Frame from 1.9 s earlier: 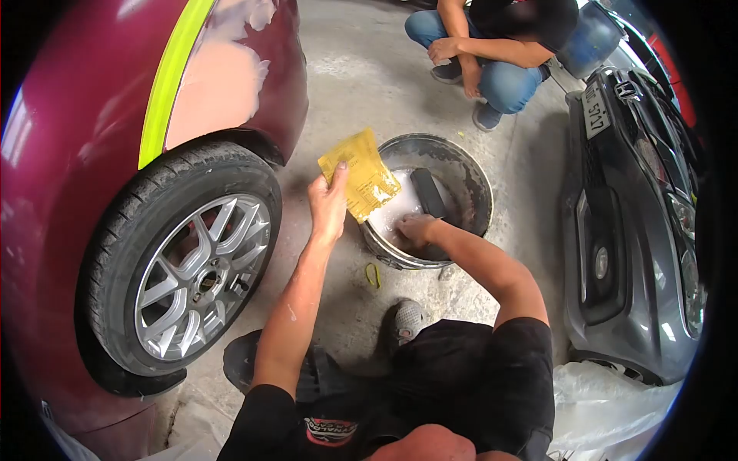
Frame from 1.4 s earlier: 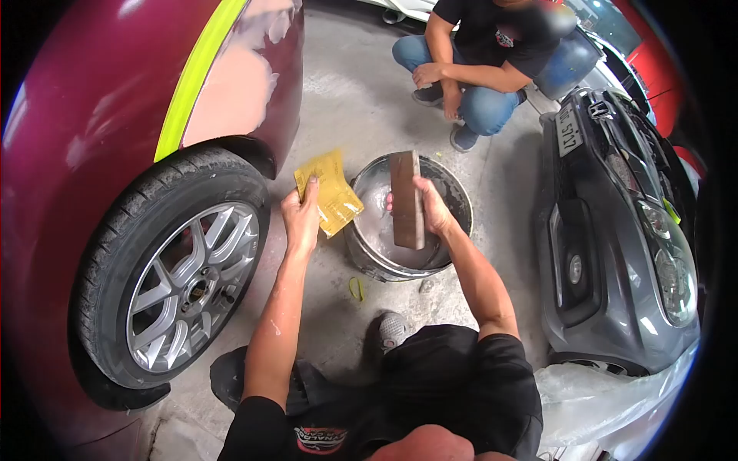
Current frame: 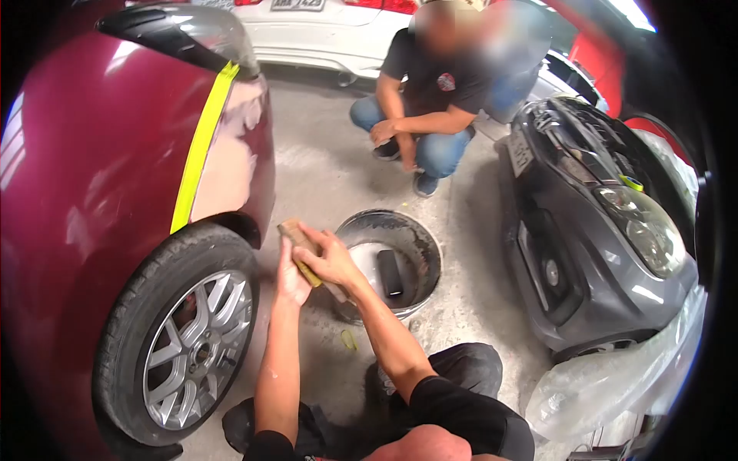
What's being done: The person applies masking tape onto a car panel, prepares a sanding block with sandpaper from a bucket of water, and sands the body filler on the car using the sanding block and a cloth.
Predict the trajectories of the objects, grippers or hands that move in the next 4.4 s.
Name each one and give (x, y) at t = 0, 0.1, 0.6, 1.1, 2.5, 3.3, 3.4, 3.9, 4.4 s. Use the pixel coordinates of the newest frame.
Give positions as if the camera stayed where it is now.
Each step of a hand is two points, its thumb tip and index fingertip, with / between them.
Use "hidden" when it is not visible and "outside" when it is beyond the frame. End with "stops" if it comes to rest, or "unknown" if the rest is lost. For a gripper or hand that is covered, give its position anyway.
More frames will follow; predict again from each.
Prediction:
sandpaper sheet, black with yellow back: (302, 260) (307, 269) (280, 250) (286, 246) (364, 236) (342, 228) (336, 228) (338, 231) (338, 247)
wooden sanding block: (311, 256) (312, 253) (298, 261) (297, 263) (364, 261) (351, 252) (345, 251) (347, 252) (343, 271)
bucket of water: (385, 265) (385, 265) (385, 265) (385, 265) (360, 274) (329, 319) stops
left hand: (282, 235)/(304, 225) (292, 239)/(305, 231) (268, 245)/(283, 222) (284, 244)/(283, 227) (319, 311)/(304, 288) (325, 362)/(309, 346) (337, 372)/(326, 361) (326, 358)/(323, 358) (334, 354)/(331, 354)
right hand: (298, 252)/(305, 224) (301, 257)/(311, 226) (291, 265)/(307, 233) (291, 265)/(300, 240) (373, 226)/(365, 215) (349, 217)/(335, 207) (344, 217)/(328, 211) (349, 217)/(331, 217) (347, 235)/(334, 236)

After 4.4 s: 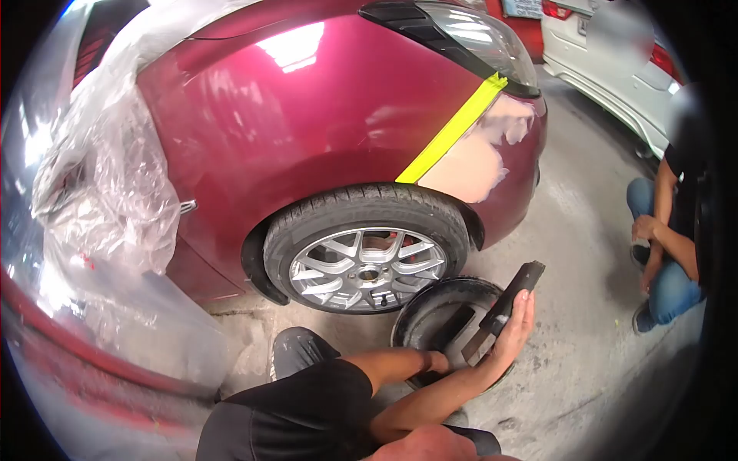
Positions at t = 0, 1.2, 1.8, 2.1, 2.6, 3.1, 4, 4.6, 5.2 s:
sandpaper sheet, black with yellow back: (514, 295) hidden (524, 261) (483, 202) (442, 182) (472, 171) (429, 180) (414, 193) (465, 184)
wooden sanding block: (499, 316) (484, 330) (502, 272) (475, 223) (449, 199) (472, 189) (440, 195) (425, 208) (467, 202)
left hand: (447, 375)/(445, 374) (436, 326)/(433, 321) (415, 296)/(415, 291) (428, 181)/(432, 174) (439, 114)/(464, 98) (440, 113)/(463, 97) (436, 124)/(457, 123) stops
right hand: (527, 291)/(522, 284) (501, 346)/(500, 331) (531, 255)/(550, 255) (470, 209)/(507, 205) (432, 191)/(468, 183) (461, 179)/(491, 176) (420, 190)/(456, 181) (407, 195)/(444, 187) (451, 185)/(486, 186)

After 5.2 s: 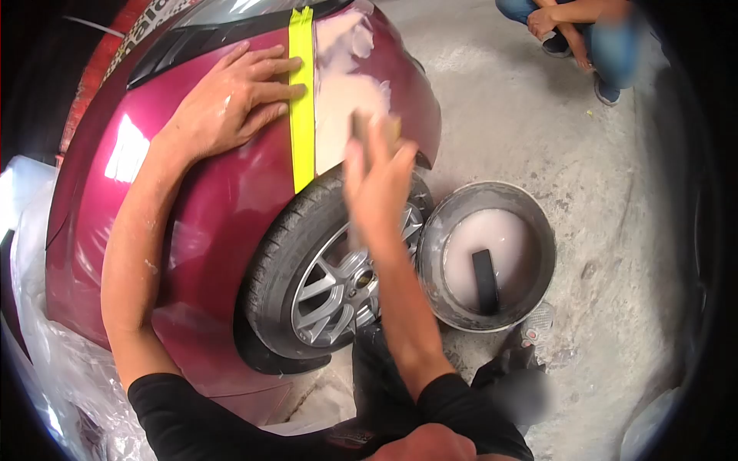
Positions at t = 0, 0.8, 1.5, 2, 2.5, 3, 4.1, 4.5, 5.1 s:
sandpaper sheet, black with yellow back: (359, 131) (312, 184) (317, 153) (322, 159) (342, 139) (364, 108) (325, 122) (324, 139) (335, 116)
wooden sanding block: (376, 144) (335, 183) (342, 153) (346, 162) (363, 147) (380, 122) (339, 139) (340, 157) (350, 135)
right hand: (348, 145)/(379, 113) (309, 203)/(329, 161) (318, 170)/(336, 125) (320, 182)/(342, 137) (338, 160)/(365, 123) (358, 123)/(387, 92) (323, 144)/(344, 112) (323, 157)/(344, 124) (328, 132)/(353, 101)

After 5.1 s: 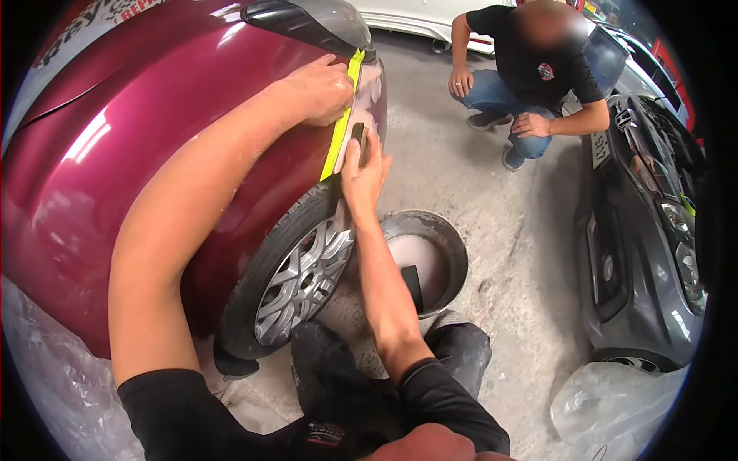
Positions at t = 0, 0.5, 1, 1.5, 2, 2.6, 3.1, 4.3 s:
sandpaper sheet, black with yellow back: (357, 136) (341, 157) (365, 134) (349, 149) (352, 154) (354, 153) (353, 157) (350, 140)
wooden sanding block: (363, 152) (347, 173) (363, 160) (352, 168) (357, 170) (359, 169) (358, 172) (358, 156)
right hand: (351, 145)/(371, 131) (338, 166)/(359, 152) (361, 138)/(379, 132) (343, 160)/(364, 146) (350, 160)/(368, 147) (350, 163)/(370, 151) (351, 163)/(369, 150) (343, 155)/(365, 139)

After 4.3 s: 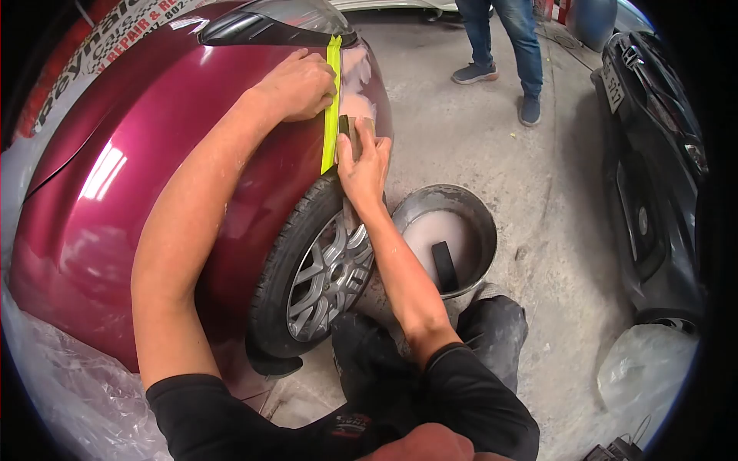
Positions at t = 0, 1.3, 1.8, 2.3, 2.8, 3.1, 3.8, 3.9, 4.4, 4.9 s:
sandpaper sheet, black with yellow back: (344, 128) (361, 124) (344, 144) (334, 169) (334, 176) (345, 167) (336, 168) (345, 139) (364, 127) (339, 160)
wooden sanding block: (355, 142) (370, 138) (355, 156) (350, 180) (350, 181) (358, 178) (351, 179) (358, 150) (373, 142) (355, 167)
right hand: (340, 145)/(360, 123) (358, 134)/(377, 120) (342, 154)/(361, 136) (331, 182)/(350, 158) (332, 184)/(349, 159) (341, 181)/(360, 157) (334, 177)/(352, 153) (342, 151)/(361, 132) (361, 137)/(377, 122) (339, 168)/(355, 146)

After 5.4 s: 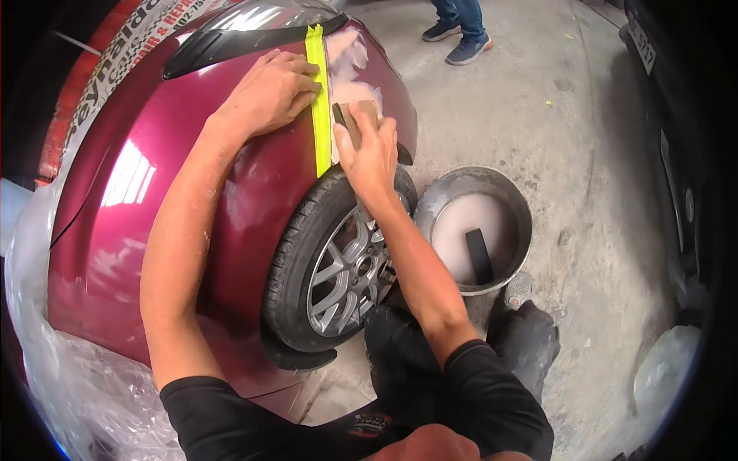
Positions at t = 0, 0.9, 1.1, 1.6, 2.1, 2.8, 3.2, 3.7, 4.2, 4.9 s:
sandpaper sheet, black with yellow back: (339, 118) (348, 124) (339, 148) (367, 112) (411, 112) (514, 154) (539, 158) (532, 162) (513, 159) (505, 161)
wooden sanding block: (357, 126) (366, 130) (359, 150) (382, 122) (408, 151) (504, 174) (527, 178) (522, 183) (504, 183) (497, 188)
left hand: (307, 97)/(313, 85) (308, 98)/(317, 86) (308, 95)/(317, 83) (306, 98)/(316, 85) (321, 101)/(320, 78) (410, 158)/(404, 112) (455, 259)/(450, 252) (473, 259)/(467, 257) (483, 267)/(479, 268) (483, 271)/(480, 273)
right hand: (341, 134)/(356, 108) (347, 139)/(363, 112) (337, 162)/(352, 131) (367, 124)/(380, 106) (411, 113)/(422, 103) (528, 135)/(530, 132) (552, 138)/(554, 138) (543, 143)/(547, 140) (524, 139)/(526, 135) (518, 140)/(521, 134)

